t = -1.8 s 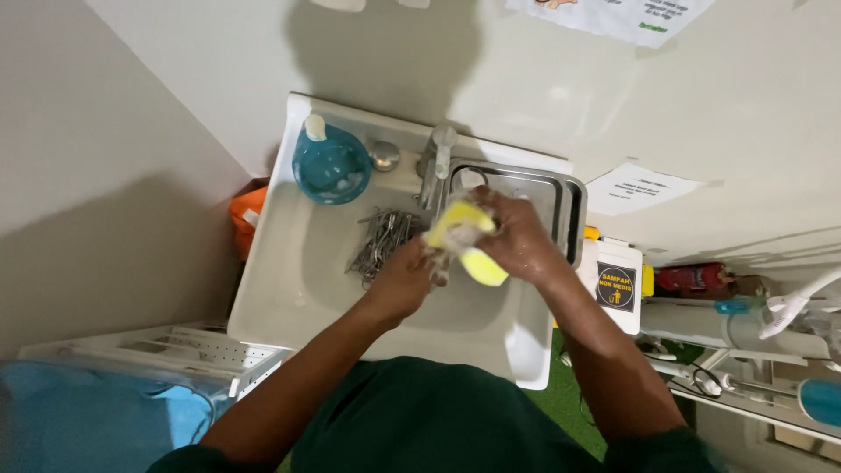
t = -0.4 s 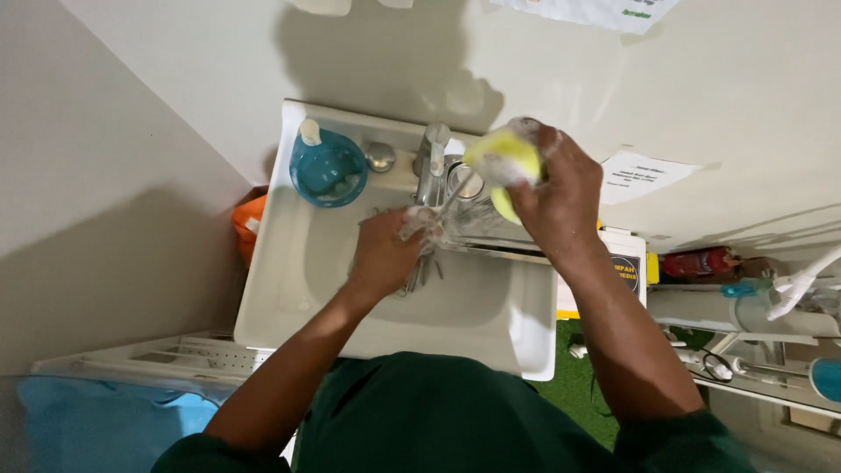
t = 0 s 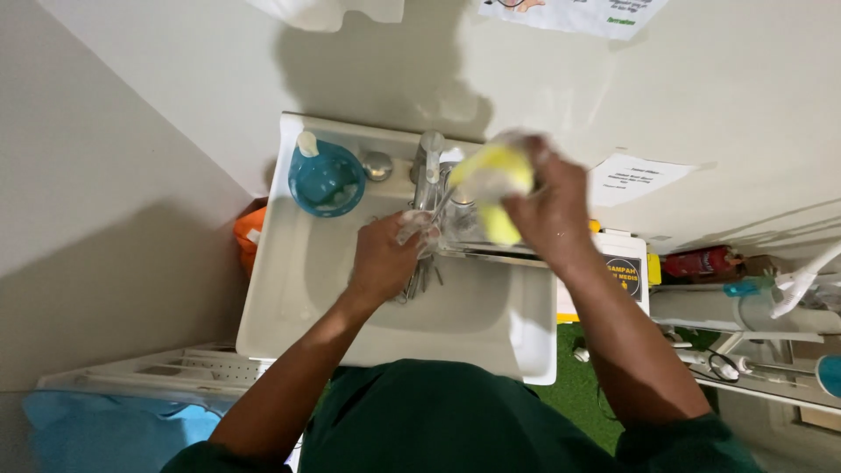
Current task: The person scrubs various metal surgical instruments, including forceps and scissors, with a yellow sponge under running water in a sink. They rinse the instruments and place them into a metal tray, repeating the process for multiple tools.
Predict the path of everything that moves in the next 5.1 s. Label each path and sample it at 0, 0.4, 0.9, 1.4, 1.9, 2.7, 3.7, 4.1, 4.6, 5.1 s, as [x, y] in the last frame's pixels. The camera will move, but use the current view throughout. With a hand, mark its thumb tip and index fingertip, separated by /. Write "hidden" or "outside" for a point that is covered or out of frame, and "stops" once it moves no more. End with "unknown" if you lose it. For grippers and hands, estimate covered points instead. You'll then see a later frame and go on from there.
yellow sponge with green scouring side: [494, 187] [504, 183] [480, 211] [516, 179] [498, 202] [517, 185] [491, 201] [493, 205] [491, 213] [485, 229]
slim metal surgical instrument: [438, 210] [450, 211] [441, 236] [468, 218] [460, 226] [472, 215] [451, 225] [457, 220] [449, 210] [457, 188]
left hand: [434, 233]/[433, 220] [444, 234]/[453, 229] [448, 237]/[461, 232] [456, 239]/[469, 232] [457, 239]/[462, 229] [462, 241]/[468, 234] [460, 233]/[466, 225] [461, 229]/[469, 222] [443, 182]/[481, 190] [463, 185]/[472, 177]
right hand: [498, 183]/[501, 143] [501, 175]/[511, 137] [493, 206]/[494, 165] [514, 175]/[517, 139] [503, 196]/[509, 151] [515, 182]/[523, 140] [492, 194]/[506, 145] [507, 193]/[517, 139] [499, 209]/[494, 167] [482, 227]/[495, 168]

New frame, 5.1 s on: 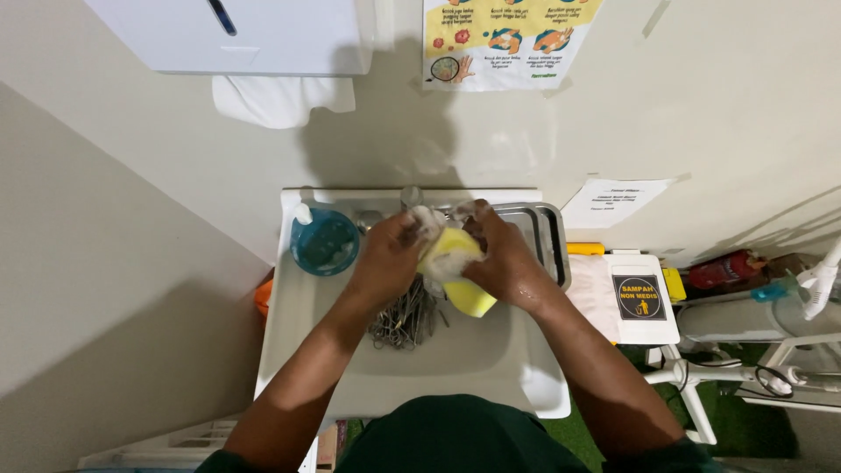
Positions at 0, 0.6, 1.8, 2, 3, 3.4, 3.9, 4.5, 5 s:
yellow sponge with green scouring side: [456, 269] [451, 288] [445, 295] [462, 295] [545, 267] [552, 300] [503, 295] [510, 300] [538, 301]
slim metal surgical instrument: [426, 236] [419, 247] [401, 256] [403, 271] hidden hidden hidden hidden hidden
left hand: [431, 233]/[439, 224] [394, 193]/[410, 186] [374, 200]/[395, 192] [368, 204]/[385, 209] [384, 303]/[386, 304] [433, 301]/[418, 284] [441, 314]/[424, 306] [363, 331]/[359, 318] [456, 281]/[455, 273]
right hand: [452, 268]/[457, 214] [462, 285]/[439, 246] [449, 287]/[431, 256] [454, 294]/[444, 269] [554, 262]/[559, 243] [559, 295]/[559, 276] [507, 282]/[510, 274] [511, 286]/[515, 279] [543, 288]/[545, 284]

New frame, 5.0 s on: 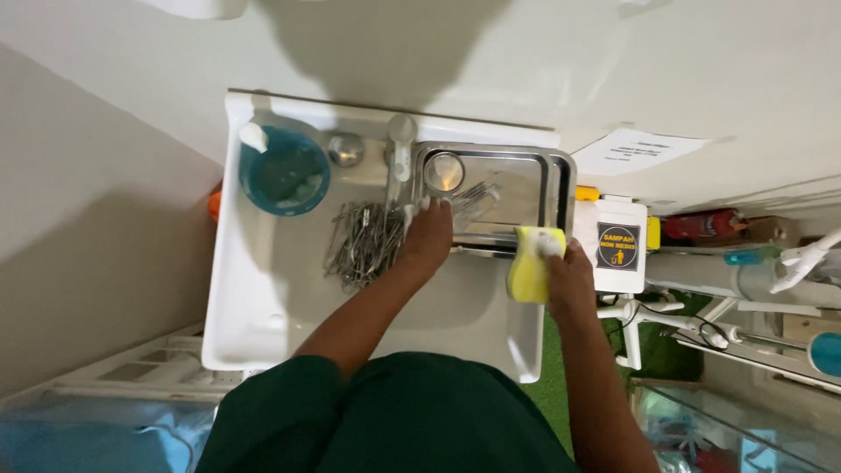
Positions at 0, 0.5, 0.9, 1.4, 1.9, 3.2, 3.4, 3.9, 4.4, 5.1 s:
yellow sponge with green scouring side: [535, 263] [543, 263] [527, 250] [525, 200] [479, 231] [390, 230] [388, 220] [383, 226] [377, 235] [409, 243]
slim metal instrument with bent tip: hidden hidden [455, 203] [438, 229] [420, 227] [273, 240] [260, 237] [261, 233] [262, 237] [309, 235]
left hand: [445, 225]/[446, 215] [453, 209]/[453, 204] [450, 207]/[453, 197] [428, 248]/[437, 238] [417, 252]/[422, 231] [281, 248]/[278, 237] [269, 245]/[264, 233] [268, 240]/[264, 229] [269, 243]/[262, 232] [307, 243]/[307, 224]
right hand: [544, 250]/[546, 244] [552, 247]/[554, 242] [532, 237]/[535, 229] [538, 196]/[547, 164] [493, 221]/[507, 185] [401, 217]/[412, 215] [405, 212]/[413, 208] [393, 218]/[401, 208] [381, 232]/[398, 225] [419, 235]/[422, 230]

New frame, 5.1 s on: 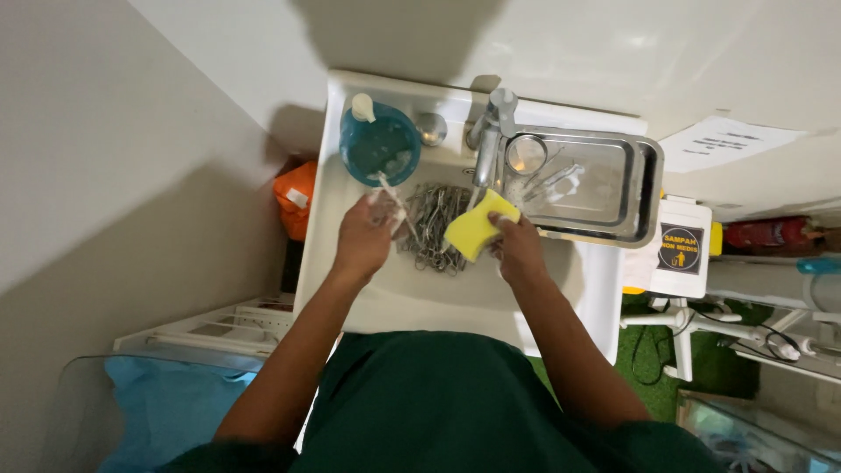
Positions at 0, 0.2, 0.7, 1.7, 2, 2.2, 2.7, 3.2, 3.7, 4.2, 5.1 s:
yellow sponge with green scouring side: [480, 223] [508, 208] [528, 219] [541, 244] [524, 242] [529, 247] [587, 221] [542, 249] [574, 229] [580, 197] [549, 223]
slim metal instrument with bent tip: [398, 205] [445, 206] [489, 200] [492, 201] [491, 193] [497, 196] [531, 190] [519, 188] [530, 193] [525, 202] [528, 192]
left hand: [397, 212]/[396, 194] [442, 208]/[447, 196] [483, 190]/[488, 178] [479, 176]/[493, 161] [489, 171]/[504, 160] [494, 175]/[509, 157] [507, 186]/[534, 151] [507, 174]/[527, 155] [523, 181]/[538, 165] [530, 192]/[541, 189] [522, 202]/[546, 181]
right hand: [493, 215]/[492, 212] [509, 210]/[513, 199] [550, 231]/[529, 213] [554, 249]/[533, 238] [555, 257]/[518, 232] [558, 258]/[516, 241] [613, 244]/[584, 207] [572, 259]/[530, 236] [598, 243]/[568, 218] [586, 201]/[594, 176] [553, 222]/[552, 195]

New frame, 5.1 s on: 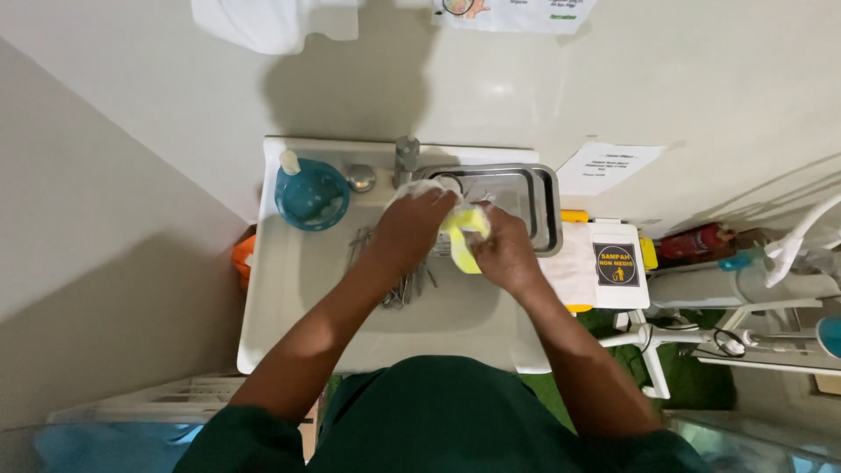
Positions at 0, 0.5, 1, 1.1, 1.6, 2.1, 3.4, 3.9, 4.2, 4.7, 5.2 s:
yellow sponge with green scouring side: [467, 235] [450, 263] [475, 205] [470, 204] [465, 208] [472, 200] [406, 198] [464, 205] [503, 154] [486, 194] [476, 193]
slim metal instrument with bent tip: [443, 210] [435, 231] [446, 234] [445, 231] [436, 234] [437, 225] [372, 199] [409, 187] [462, 192] [476, 162] [461, 183]
left hand: [440, 220]/[456, 199] [421, 223]/[435, 207] [450, 252]/[450, 244] [450, 250]/[449, 237] [436, 243]/[441, 234] [427, 243]/[435, 234] [369, 230]/[368, 210] [426, 213]/[422, 195] [451, 216]/[458, 198] [457, 205]/[469, 188] [446, 216]/[456, 201]
right hand: [469, 234]/[463, 211] [450, 265]/[438, 236] [485, 209]/[472, 191] [473, 214]/[466, 188] [465, 210]/[458, 187] [476, 210]/[471, 179] [433, 200]/[410, 173] [462, 207]/[456, 184] [515, 154]/[500, 140] [499, 200]/[479, 171] [495, 201]/[476, 166]

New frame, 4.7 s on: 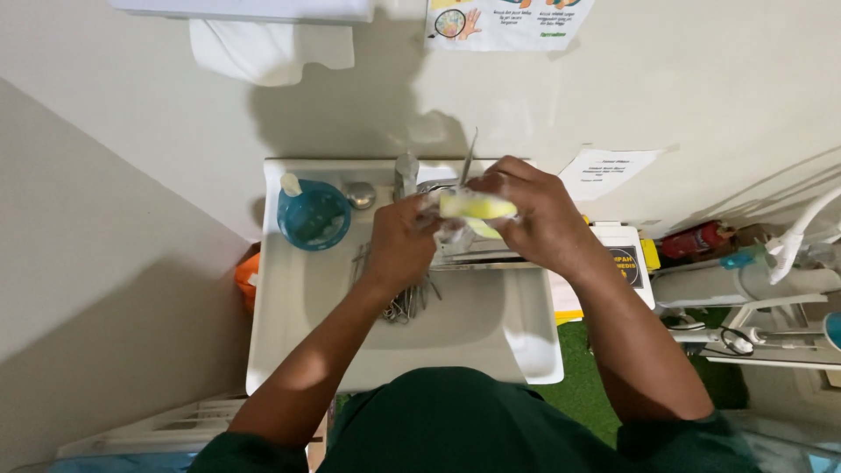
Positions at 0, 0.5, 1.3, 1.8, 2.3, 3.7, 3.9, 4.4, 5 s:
yellow sponge with green scouring side: [476, 210] [466, 210] [456, 241] [441, 272] [453, 245] [431, 205] [445, 195] [472, 236] [523, 245]
slim metal instrument with bent tip: [464, 177] [451, 198] [425, 192] [417, 214] [428, 236] [407, 248] [406, 239] hidden hidden
left hand: [448, 222]/[459, 203] [438, 233]/[448, 216] [426, 206]/[439, 193] [425, 198]/[442, 187] [430, 219]/[448, 212] [414, 230]/[426, 210] [387, 240]/[395, 227] [361, 309]/[369, 302] [441, 260]/[436, 252]
right hand: [488, 215]/[467, 189] [485, 216]/[464, 184] [463, 236]/[452, 213] [470, 279]/[433, 257] [479, 252]/[446, 225] [458, 227]/[430, 199] [454, 234]/[447, 185] [482, 235]/[488, 214] [538, 236]/[529, 233]

